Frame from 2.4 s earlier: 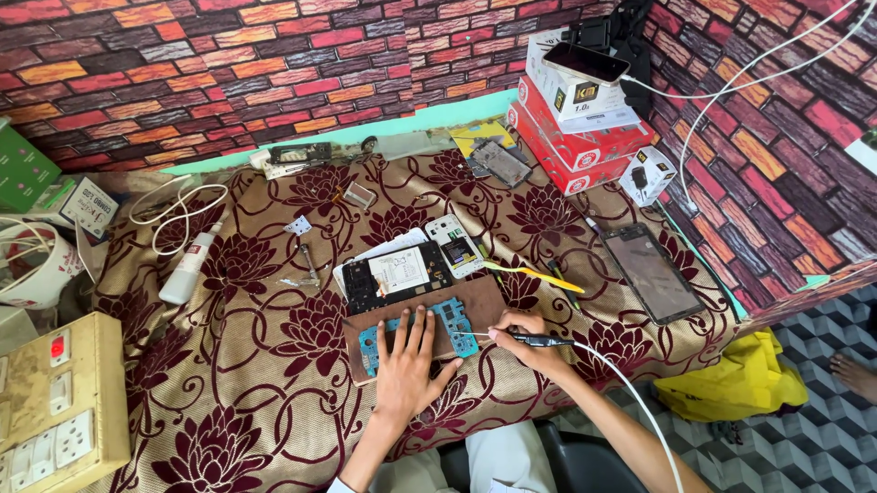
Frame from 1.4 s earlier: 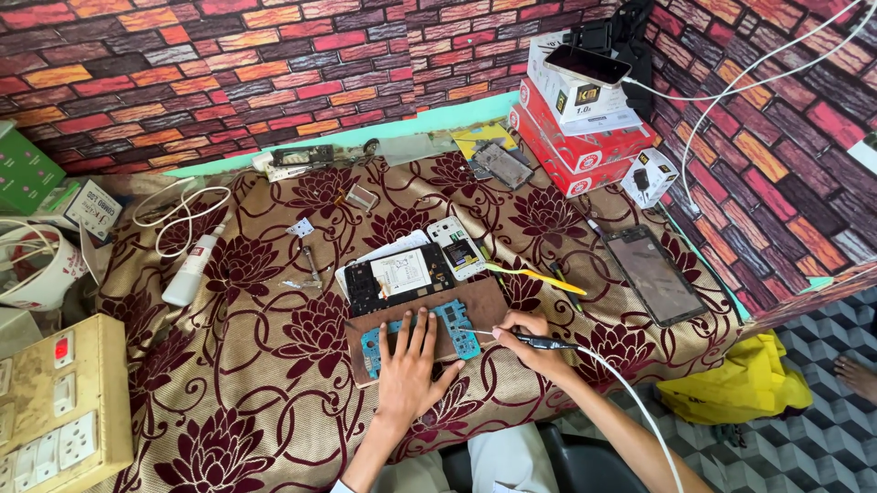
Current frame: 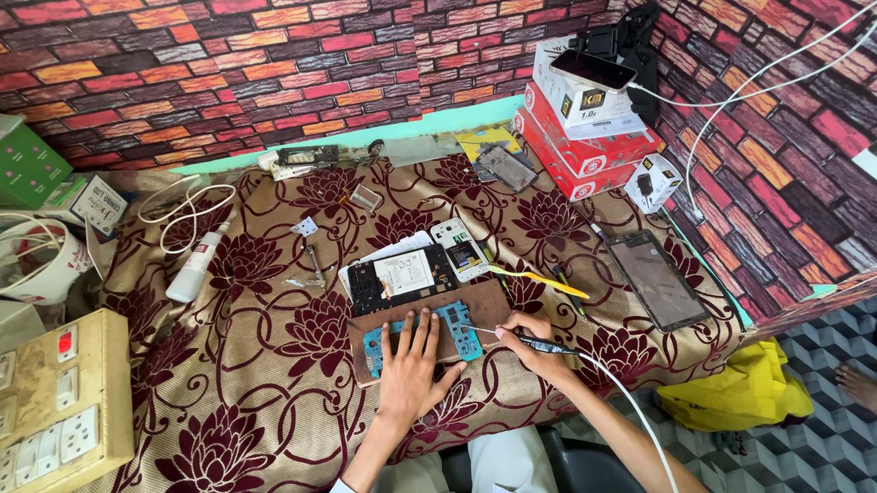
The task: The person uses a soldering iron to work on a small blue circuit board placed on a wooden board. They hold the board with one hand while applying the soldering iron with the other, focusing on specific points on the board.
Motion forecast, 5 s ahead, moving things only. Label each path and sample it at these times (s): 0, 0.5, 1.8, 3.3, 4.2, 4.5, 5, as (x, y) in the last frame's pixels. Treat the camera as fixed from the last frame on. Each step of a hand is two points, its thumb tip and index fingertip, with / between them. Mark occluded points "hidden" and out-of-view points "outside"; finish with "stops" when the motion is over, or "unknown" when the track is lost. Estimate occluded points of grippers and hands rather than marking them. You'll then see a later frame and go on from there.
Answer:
black soldering iron with white cord: (533, 342) (532, 342) (528, 341) (510, 349) (524, 343) stops
right hand: (500, 334)/(503, 339) (499, 333)/(502, 338) (495, 330)/(495, 328) (482, 339)/(482, 328) (497, 333)/(493, 328) stops

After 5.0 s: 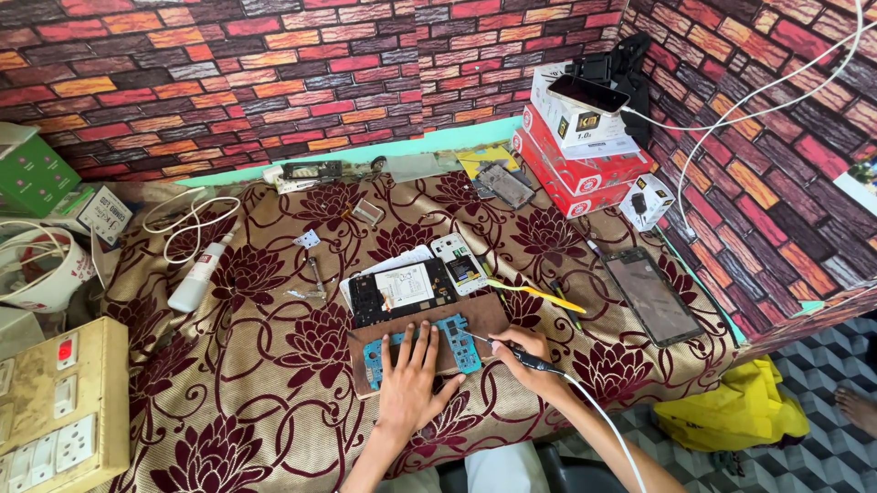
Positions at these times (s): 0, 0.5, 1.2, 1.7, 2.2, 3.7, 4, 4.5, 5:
blue circuit board: (421, 341) (421, 342) (421, 342) (421, 342) (422, 342) (422, 359) (425, 360) (436, 375) (439, 379)
left hand: (462, 375)/(429, 327) (464, 375)/(429, 327) (464, 375)/(430, 327) (464, 376)/(429, 327) (465, 375)/(429, 327) (439, 374)/(430, 346) (428, 358)/(405, 318) (434, 364)/(420, 332) (435, 366)/(424, 330)

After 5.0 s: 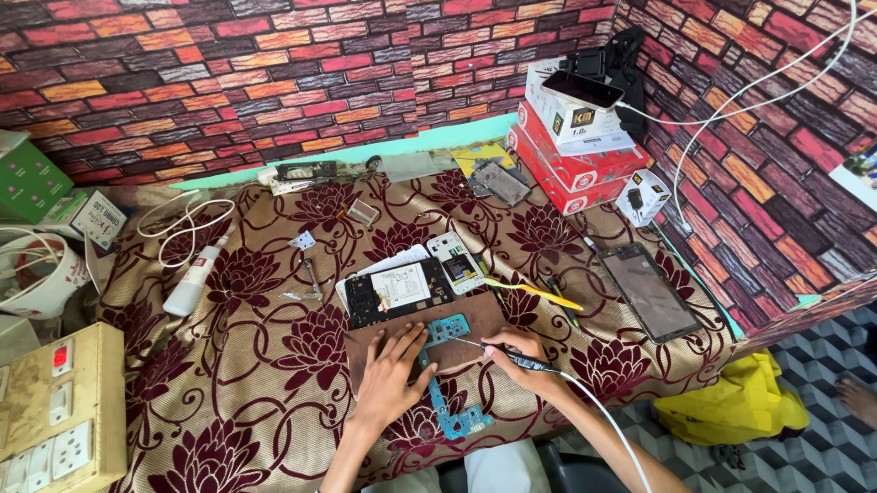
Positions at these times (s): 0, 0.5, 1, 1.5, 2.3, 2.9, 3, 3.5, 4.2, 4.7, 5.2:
right hand: (490, 352)/(484, 343) (488, 351)/(483, 344) (488, 351)/(483, 344) (485, 351)/(482, 341) (483, 348)/(479, 338) (491, 345)/(485, 338) (491, 345)/(485, 338) (498, 341)/(494, 338) (498, 341)/(493, 334) (498, 341)/(494, 337) (506, 343)/(503, 345)

